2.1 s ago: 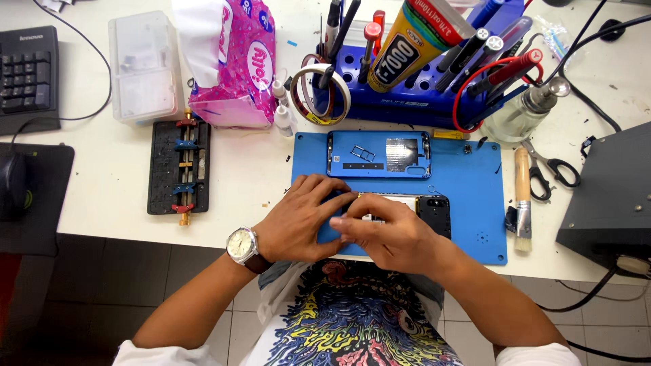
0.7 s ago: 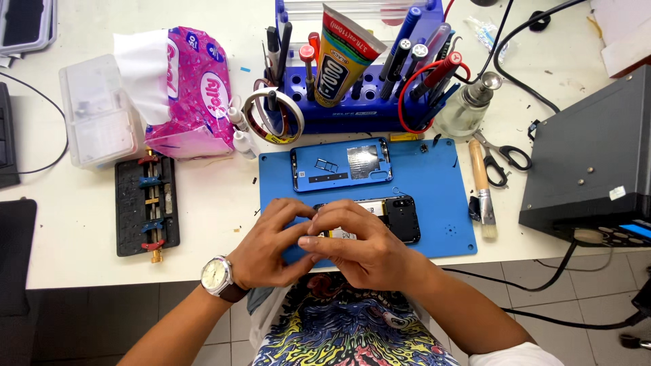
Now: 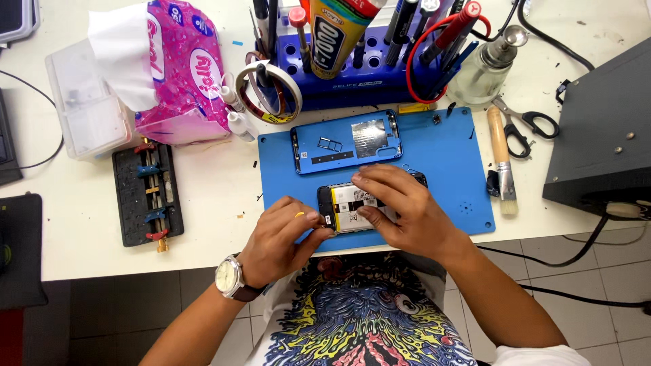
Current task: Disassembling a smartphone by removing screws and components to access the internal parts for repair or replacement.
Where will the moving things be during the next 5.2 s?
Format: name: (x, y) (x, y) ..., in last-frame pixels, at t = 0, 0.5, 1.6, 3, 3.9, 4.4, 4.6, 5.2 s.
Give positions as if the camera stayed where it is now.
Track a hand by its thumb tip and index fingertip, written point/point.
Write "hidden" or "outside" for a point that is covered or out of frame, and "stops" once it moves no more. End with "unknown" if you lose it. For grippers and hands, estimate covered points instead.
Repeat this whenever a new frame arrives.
gold precision screwdriver: (300, 215) (310, 218) (307, 220) hidden hidden hidden (288, 192) (313, 139)
left hand: (326, 228)/(319, 211) (320, 234)/(329, 213) (324, 229)/(330, 214) (327, 223)/(321, 197) (330, 224)/(323, 197) (320, 214)/(312, 188) (308, 197)/(286, 163) (332, 142)/(290, 68)
right hand: (359, 206)/(353, 180) (362, 200)/(359, 177) (360, 198)/(354, 183) (353, 199)/(346, 179) (353, 195)/(345, 181) (352, 196)/(346, 181) (357, 194)/(349, 180) (319, 162)/(321, 120)

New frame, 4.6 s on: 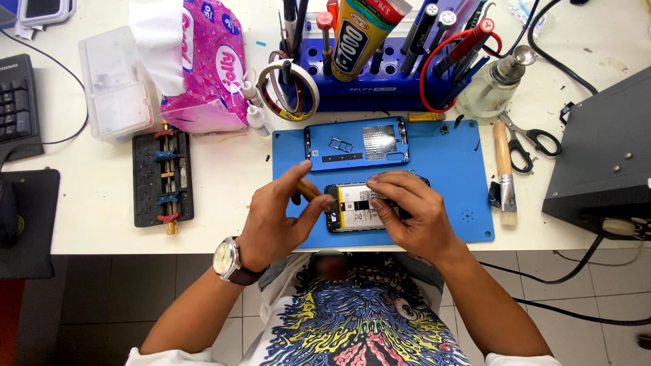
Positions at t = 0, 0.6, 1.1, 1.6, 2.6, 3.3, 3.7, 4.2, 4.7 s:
gold precision screwdriver: (307, 190) (339, 140) (393, 108) (402, 111) (348, 176) (344, 189) (337, 192) hidden hidden
left hand: (326, 197)/(310, 161) (358, 145)/(326, 67) (337, 138)/(346, 121) (349, 149)/(350, 155) (335, 240)/(333, 193) (336, 240)/(333, 188) stops
right hand: (374, 199)/(368, 185) (341, 164)/(349, 122) (380, 134)/(420, 57) (386, 128)/(430, 70) (345, 187)/(346, 152) (346, 201)/(336, 167) (337, 204)/(323, 175) (332, 208)/(318, 194) (334, 203)/(320, 193)

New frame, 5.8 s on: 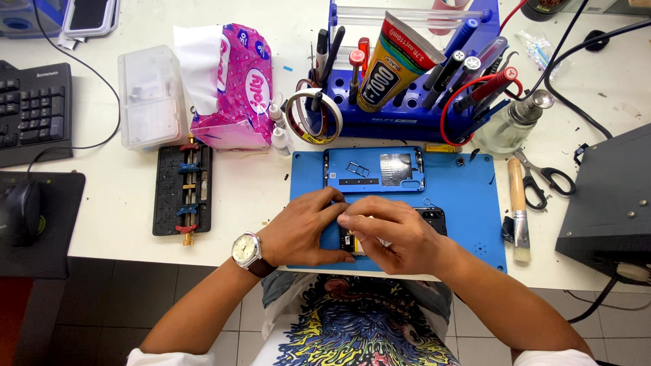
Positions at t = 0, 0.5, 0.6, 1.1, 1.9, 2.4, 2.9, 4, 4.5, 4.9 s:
gold precision screwdriver: hidden hidden hidden hidden (353, 233) (355, 221) (353, 228) (375, 192) (372, 193) (362, 215)
left hand: (353, 260)/(353, 212) (353, 258)/(352, 213) (353, 258)/(352, 212) (353, 257)/(352, 213) (351, 255)/(351, 214) (352, 257)/(352, 213) (353, 257)/(351, 215) (347, 225)/(346, 225) (356, 233)/(348, 215) (355, 260)/(356, 212)
right hand: (355, 232)/(340, 227) (354, 235)/(337, 228) (355, 234)/(340, 228) (349, 231)/(333, 216) (347, 243)/(338, 222) (350, 236)/(339, 221) (342, 237)/(333, 212) (374, 193)/(383, 160) (369, 195)/(377, 163) (355, 220)/(353, 200)

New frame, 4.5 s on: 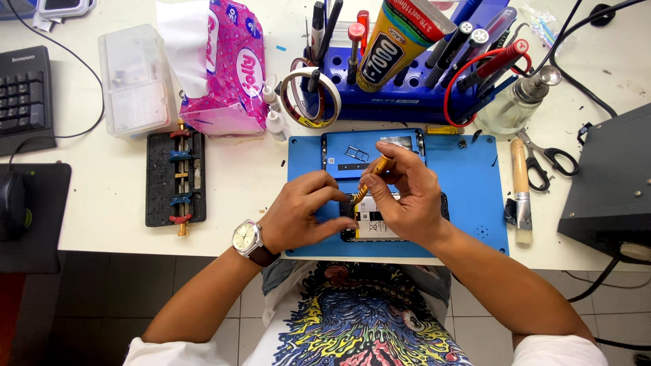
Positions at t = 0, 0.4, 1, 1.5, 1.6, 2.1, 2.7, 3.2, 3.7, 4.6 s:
gold precision screwdriver: (372, 177) (363, 201) (360, 203) hidden hidden hidden hidden hidden hidden hidden
left hand: (356, 219)/(348, 201) (356, 246)/(355, 197) stops
right hand: (369, 179)/(378, 145) (355, 206)/(354, 185) (353, 208)/(353, 190) (353, 231)/(338, 220) (355, 238)/(341, 227) (352, 245)/(340, 243) (363, 233)/(344, 222) (352, 239)/(345, 227) (349, 247)/(347, 223) (355, 233)/(339, 220)

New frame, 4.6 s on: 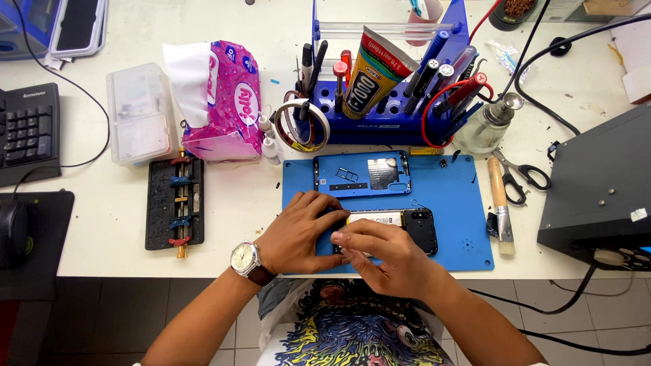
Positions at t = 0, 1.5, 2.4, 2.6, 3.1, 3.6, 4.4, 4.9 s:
gold precision screwdriver: hidden hidden (340, 231) (348, 222) (391, 208) (393, 211) (391, 204) (388, 206)
left hand: (349, 261)/(348, 218) (348, 264)/(348, 219) (348, 262)/(347, 220) (349, 266)/(347, 217) (342, 251)/(341, 245) (344, 252)/(343, 243) (341, 245)/(342, 240) (359, 223)/(354, 223)
right hand: (345, 250)/(330, 238) (348, 246)/(331, 226) (343, 246)/(333, 221) (354, 235)/(352, 208) (391, 209)/(405, 180) (388, 208)/(405, 181) (391, 194)/(401, 170) (388, 197)/(398, 171)

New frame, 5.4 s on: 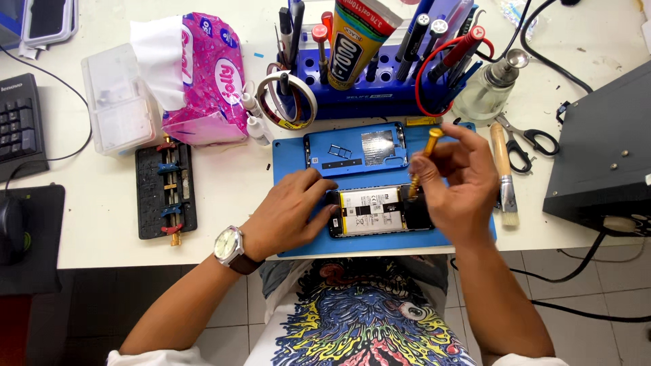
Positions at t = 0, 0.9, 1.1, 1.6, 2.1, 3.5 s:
gold precision screwdriver: (424, 160) (449, 156) stops
opened smartphone with exposed battery: (380, 210) (403, 211) (407, 198) (418, 200) (407, 187) (381, 181)
slim blue metal tweezers: hidden hidden hidden hidden (462, 75) (471, 169)
left hand: (333, 207)/(336, 189) (392, 237)/(394, 183) (388, 224)/(389, 170) (402, 189)/(396, 124) (395, 169)/(395, 116) (386, 165)/(380, 104)
right hand: (418, 158)/(447, 125) (430, 162)/(444, 144) (418, 183)/(429, 163) (431, 173)/(446, 140) (460, 89)/(471, 79) (440, 167)/(466, 165)

